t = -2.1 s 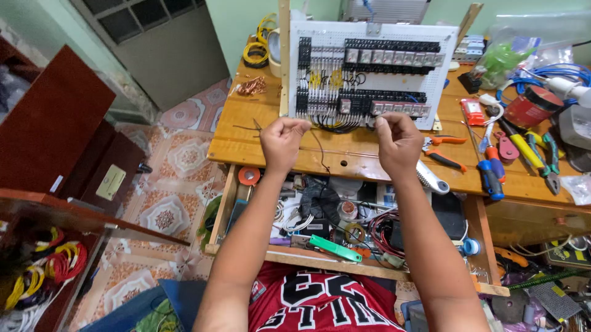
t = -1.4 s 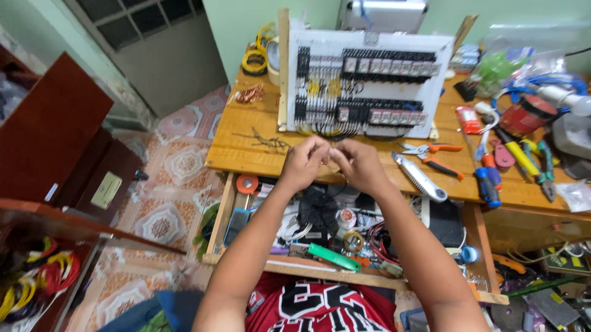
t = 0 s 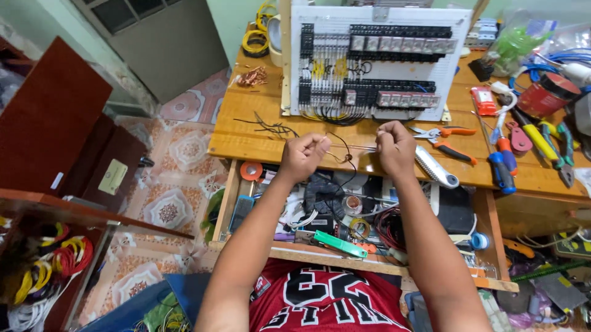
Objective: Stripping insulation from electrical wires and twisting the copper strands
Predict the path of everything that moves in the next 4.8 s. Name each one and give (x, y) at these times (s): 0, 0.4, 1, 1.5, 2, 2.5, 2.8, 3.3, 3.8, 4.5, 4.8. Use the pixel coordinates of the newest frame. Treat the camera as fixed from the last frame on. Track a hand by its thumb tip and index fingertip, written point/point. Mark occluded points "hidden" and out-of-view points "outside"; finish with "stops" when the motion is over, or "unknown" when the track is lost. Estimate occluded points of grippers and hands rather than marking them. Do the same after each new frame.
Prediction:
thin black wire: (345, 152) (306, 142) (331, 132) (366, 132) (372, 156) (361, 158) (356, 151) (326, 141) (297, 131) (337, 136) (345, 155)
left hand: (330, 144)/(328, 148) (335, 165)/(330, 165) (327, 141)/(330, 138) (365, 125)/(364, 121) (372, 143)/(374, 141) (365, 142)/(363, 144) (360, 138)/(357, 144) (315, 96)/(315, 98) (286, 113)/(284, 114) (332, 138)/(335, 139) (339, 139)/(344, 140)
right hand: (381, 133)/(376, 135) (312, 117)/(311, 114) (302, 105)/(298, 106) (368, 140)/(369, 133) (373, 146)/(367, 136) (363, 148)/(363, 145) (355, 146)/(362, 147) (352, 143)/(355, 144) (300, 134)/(297, 130) (340, 132)/(340, 128) (345, 140)/(346, 135)

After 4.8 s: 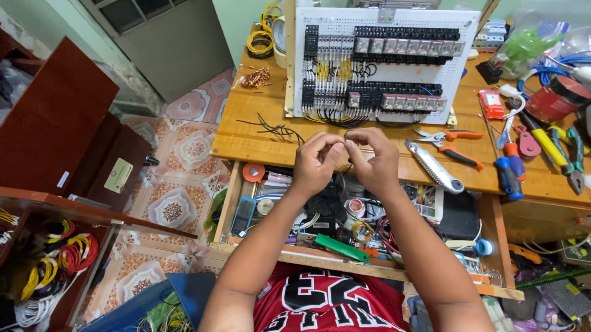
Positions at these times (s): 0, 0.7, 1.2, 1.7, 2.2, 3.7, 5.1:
thin black wire: (345, 157) (338, 145) (342, 155) (344, 149) (346, 139) (356, 153) (329, 160)
left hand: (339, 141)/(345, 142) (339, 152)/(343, 150) (338, 160)/(346, 156) (339, 159)/(338, 156) (338, 147)/(338, 147) (329, 153)/(337, 151) (329, 150)/(324, 138)
right hand: (346, 142)/(346, 137) (343, 150)/(342, 147) (347, 153)/(344, 154) (345, 153)/(342, 150) (339, 152)/(340, 145) (371, 129)/(365, 129) (332, 165)/(328, 141)

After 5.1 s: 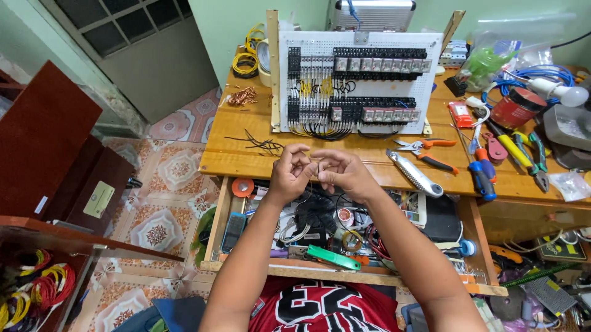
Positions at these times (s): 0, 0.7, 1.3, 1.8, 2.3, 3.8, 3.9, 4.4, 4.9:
thin black wire: (315, 172) (325, 169) (302, 165) (283, 152) (297, 150) (317, 152) (317, 153) (315, 163) (314, 167)
left hand: (314, 163)/(308, 152) (325, 161)/(328, 162) (282, 139)/(284, 137) (278, 141)/(279, 139) (295, 151)/(297, 147) (312, 155)/(317, 149) (311, 154)/(317, 145) (308, 155)/(310, 151) (306, 155)/(311, 151)
right hand: (317, 177)/(312, 155) (328, 164)/(327, 165) (327, 149)/(330, 143) (287, 159)/(287, 140) (301, 142)/(303, 135) (326, 138)/(317, 144) (328, 138)/(319, 143) (310, 152)/(309, 146) (308, 152)/(307, 149)

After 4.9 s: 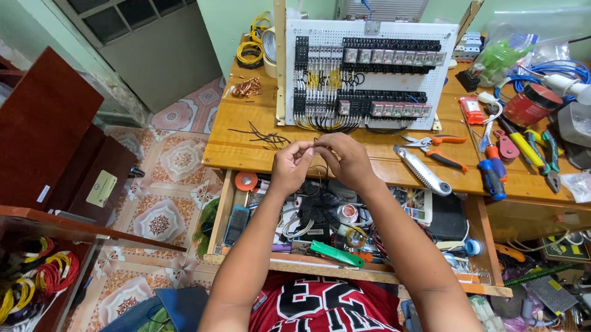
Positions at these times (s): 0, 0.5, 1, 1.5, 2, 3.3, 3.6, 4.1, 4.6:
thin black wire: (320, 161) (318, 160) (326, 161) (319, 156) (318, 155) (299, 155) (300, 144) (297, 149) (308, 146)
left hand: (312, 149)/(318, 145) (314, 152)/(320, 148) (312, 155)/(318, 149) (303, 156)/(302, 157) (316, 151)/(314, 153) (290, 140)/(294, 135) (291, 138)/(292, 131) (292, 141)/(294, 137) (306, 142)/(308, 138)
right hand: (315, 147)/(314, 143) (322, 144)/(320, 144) (338, 124)/(334, 124) (297, 126)/(292, 130) (325, 152)/(319, 147) (306, 164)/(312, 168) (305, 144)/(306, 137) (303, 147)/(301, 137) (311, 139)/(308, 135)

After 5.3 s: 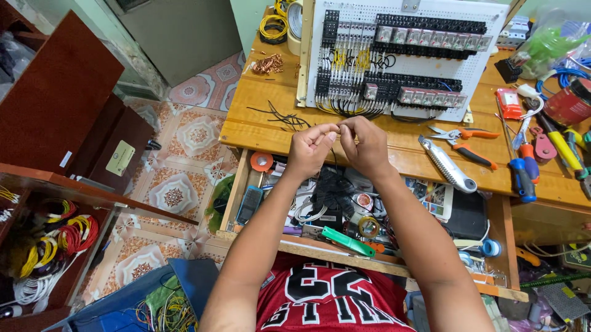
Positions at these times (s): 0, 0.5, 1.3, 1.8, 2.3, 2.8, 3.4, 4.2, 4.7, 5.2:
thin black wire: (335, 146) (342, 145) (352, 147) (346, 144) (337, 141) (344, 148) (345, 146) (327, 143) (313, 130) (323, 136)
left hand: (337, 132)/(343, 127) (341, 138)/(349, 125) (329, 148)/(332, 141) (322, 134)/(325, 135) (335, 140)/(332, 139) (347, 142)/(338, 142) (346, 141)/(344, 141) (319, 128)/(317, 129) (318, 130)/(325, 120) (319, 126)/(329, 122)
right hand: (343, 125)/(339, 127) (357, 118)/(353, 124) (324, 120)/(323, 117) (317, 111)/(318, 127) (339, 143)/(340, 138) (344, 152)/(341, 134) (345, 147)/(349, 143) (335, 145)/(340, 151) (314, 132)/(309, 124) (327, 149)/(330, 118)

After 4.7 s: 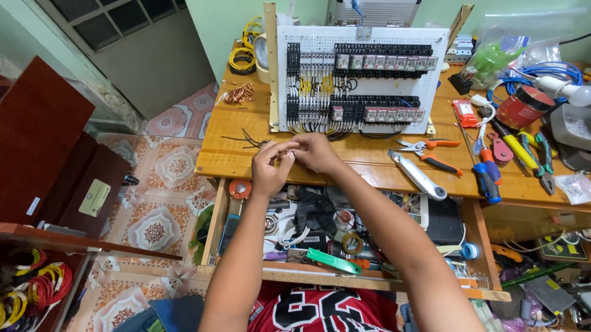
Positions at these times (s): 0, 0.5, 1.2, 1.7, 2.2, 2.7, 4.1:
thin black wire: (289, 153) (299, 158) (322, 164) (324, 163) (327, 167) (327, 170) (318, 175)
left hand: (292, 153)/(298, 143) (294, 149)/(303, 144) (318, 166)/(317, 165) (319, 165)/(320, 164) (319, 163)/(323, 162) (323, 170)/(328, 168) (325, 168)/(325, 161)
right hand: (291, 154)/(285, 147) (304, 171)/(304, 140) (325, 163)/(327, 161) (324, 159)/(327, 156) (323, 165)/(322, 159) (329, 163)/(330, 162) (326, 167)/(323, 161)

